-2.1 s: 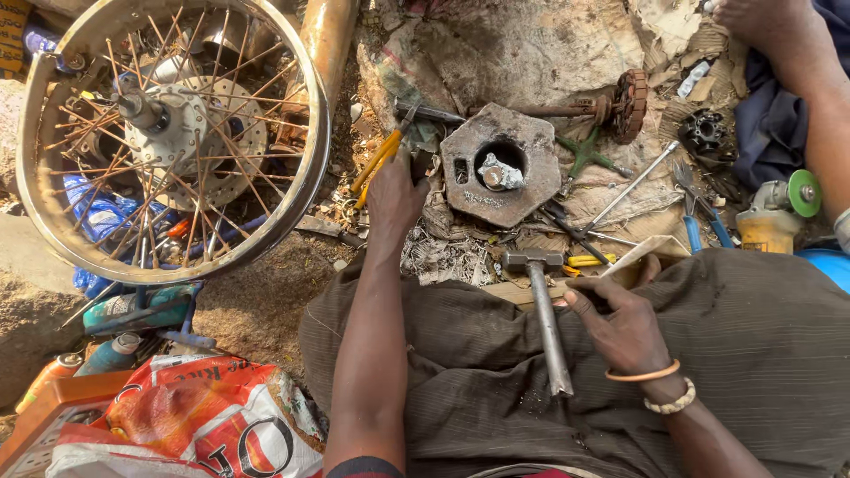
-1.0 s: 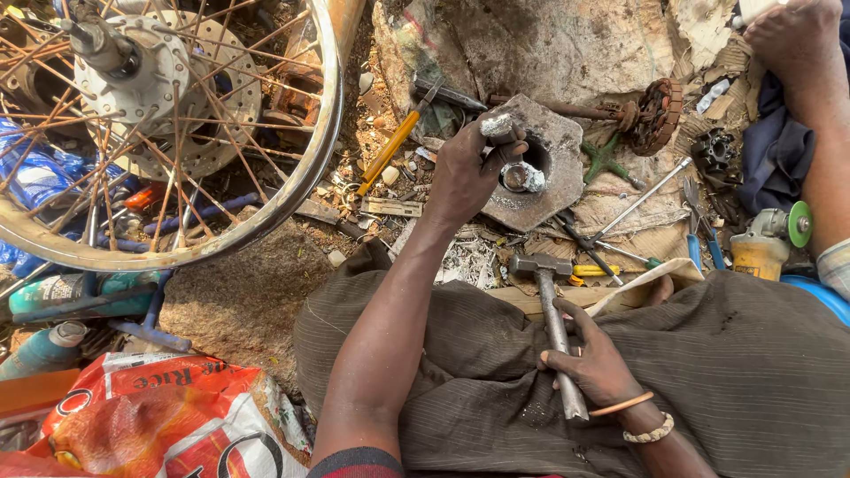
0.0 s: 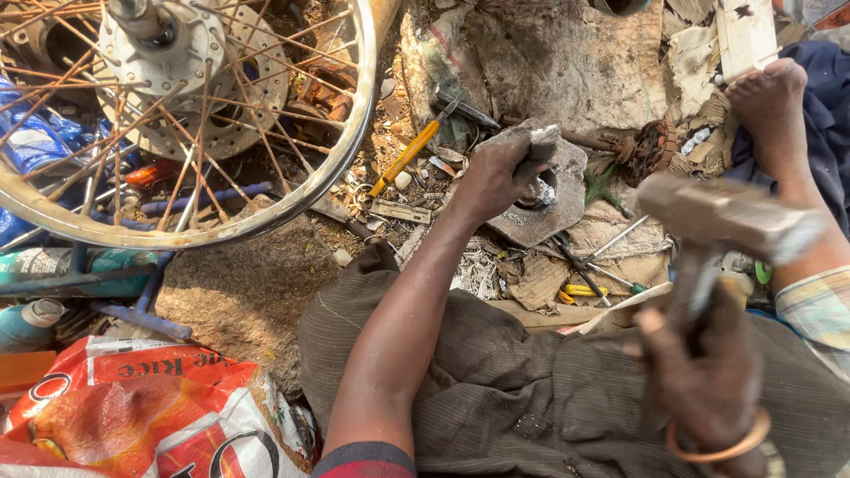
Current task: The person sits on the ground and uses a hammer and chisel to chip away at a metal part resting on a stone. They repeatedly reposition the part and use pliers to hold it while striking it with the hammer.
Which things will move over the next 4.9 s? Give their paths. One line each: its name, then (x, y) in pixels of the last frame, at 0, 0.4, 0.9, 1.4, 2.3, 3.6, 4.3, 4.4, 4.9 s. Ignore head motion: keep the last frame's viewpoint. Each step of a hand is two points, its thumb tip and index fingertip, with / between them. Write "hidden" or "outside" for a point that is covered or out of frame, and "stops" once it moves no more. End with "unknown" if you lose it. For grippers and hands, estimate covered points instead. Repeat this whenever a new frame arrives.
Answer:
steel-handled hammer: (704, 259) (624, 147) (821, 216) (775, 181) (680, 111) (542, 330) (546, 311) stops
flat dark steel chisel: (539, 149) (548, 140) (561, 127) (560, 128) (532, 134) (500, 123) (500, 115) (500, 116) (507, 158)
rusty metal tube with silvery lump: (537, 194) (537, 194) (537, 194) (537, 194) (537, 194) (537, 194) (527, 189) (540, 192) (521, 211)
left hand: (543, 164)/(540, 160) (556, 147)/(559, 138) (567, 139)/(563, 119) (565, 139)/(563, 125) (552, 141)/(550, 122) (509, 136)/(497, 136) (505, 126)/(490, 131) (503, 128)/(491, 128) (517, 190)/(501, 156)
right hand: (649, 315)/(677, 277) (624, 199)/(637, 192) (706, 96)/(717, 80) (714, 74)/(719, 69) (703, 166)/(703, 174) (538, 339)/(555, 347) (519, 220)/(535, 186) (529, 231)/(545, 193) (529, 262)/(539, 217)

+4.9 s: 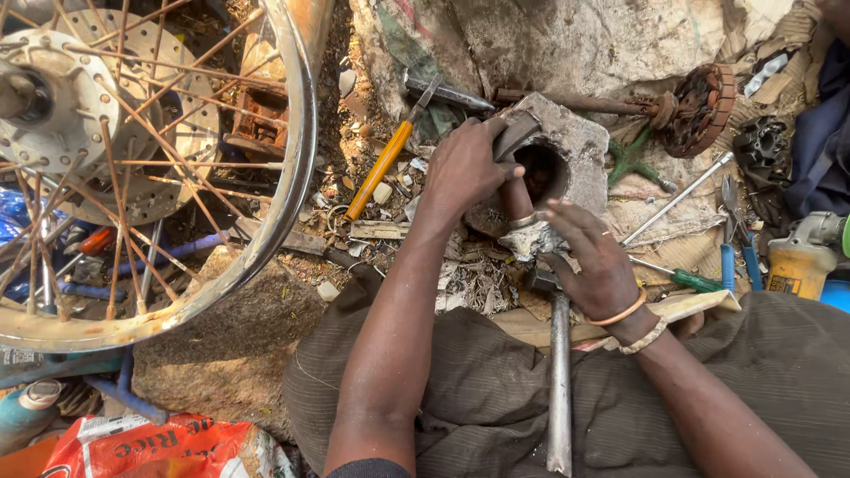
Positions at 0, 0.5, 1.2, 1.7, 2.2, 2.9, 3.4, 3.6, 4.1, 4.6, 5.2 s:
flat dark steel chisel: (510, 137) (493, 142) (474, 161) (476, 166) (484, 174) (493, 170) (483, 158) (495, 172) (471, 118) (490, 130) (504, 139)
rusty metal tube with silvery lump: (525, 219) (523, 217) (529, 218) (535, 219) (541, 213) (556, 178) (556, 179) (548, 182) (544, 177) (498, 181) (518, 186)
left hand: (525, 177)/(502, 135) (507, 182)/(478, 153) (479, 195)/(460, 170) (477, 204)/(458, 179) (480, 206)/(467, 184) (498, 212)/(476, 178) (499, 195)/(469, 168) (497, 211)/(476, 182) (484, 146)/(452, 135) (491, 161)/(464, 154) (508, 169)/(478, 153)
right hand: (545, 261)/(553, 211) (516, 272)/(554, 205) (543, 272)/(565, 195) (542, 272)/(575, 187) (559, 259)/(582, 181) (562, 213)/(602, 152) (557, 227)/(610, 142) (553, 220)/(576, 146) (522, 177)/(571, 140) (519, 193)/(514, 163) (541, 200)/(531, 162)

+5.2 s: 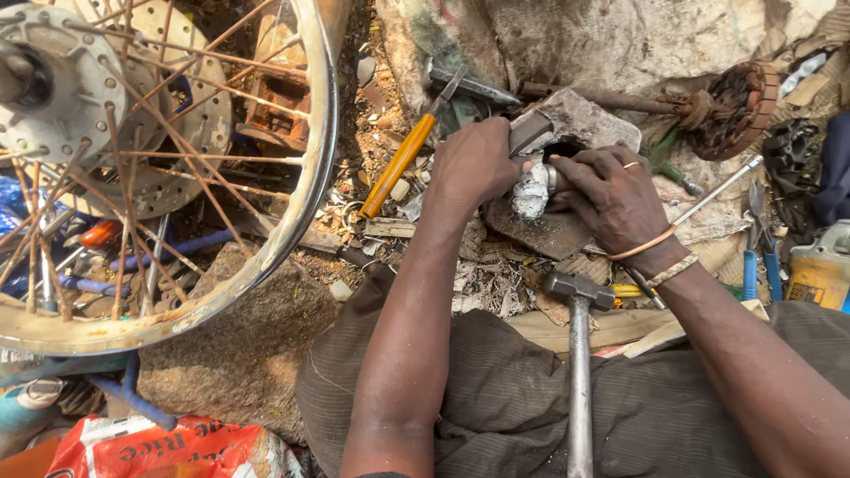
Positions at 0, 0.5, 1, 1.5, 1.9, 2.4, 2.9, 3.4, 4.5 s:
flat dark steel chisel: (525, 134) (487, 86) (665, 229) (631, 275) (620, 285) (558, 320) (573, 339) (533, 372) (533, 372)
rusty metal tube with silvery lump: (542, 185) (559, 176) stops
yellow-handled pliers: (412, 146) (412, 146) (412, 146) (400, 119) (427, 295) (556, 428) (537, 404) (457, 399) (471, 430)
left hand: (530, 166)/(498, 148) (521, 119)/(477, 116) (697, 212)/(668, 176) (403, 147)/(371, 168) (480, 343)/(434, 338) outside/(526, 448) (530, 462)/(497, 375) (487, 423)/(486, 385) (500, 463)/(505, 418)
right hand: (563, 199)/(555, 160) (575, 261)/(585, 221) (636, 349)/(659, 284) (628, 309)/(627, 290) (680, 340)/(643, 308) (580, 418)/(581, 354) (597, 444)/(606, 373) outside outside

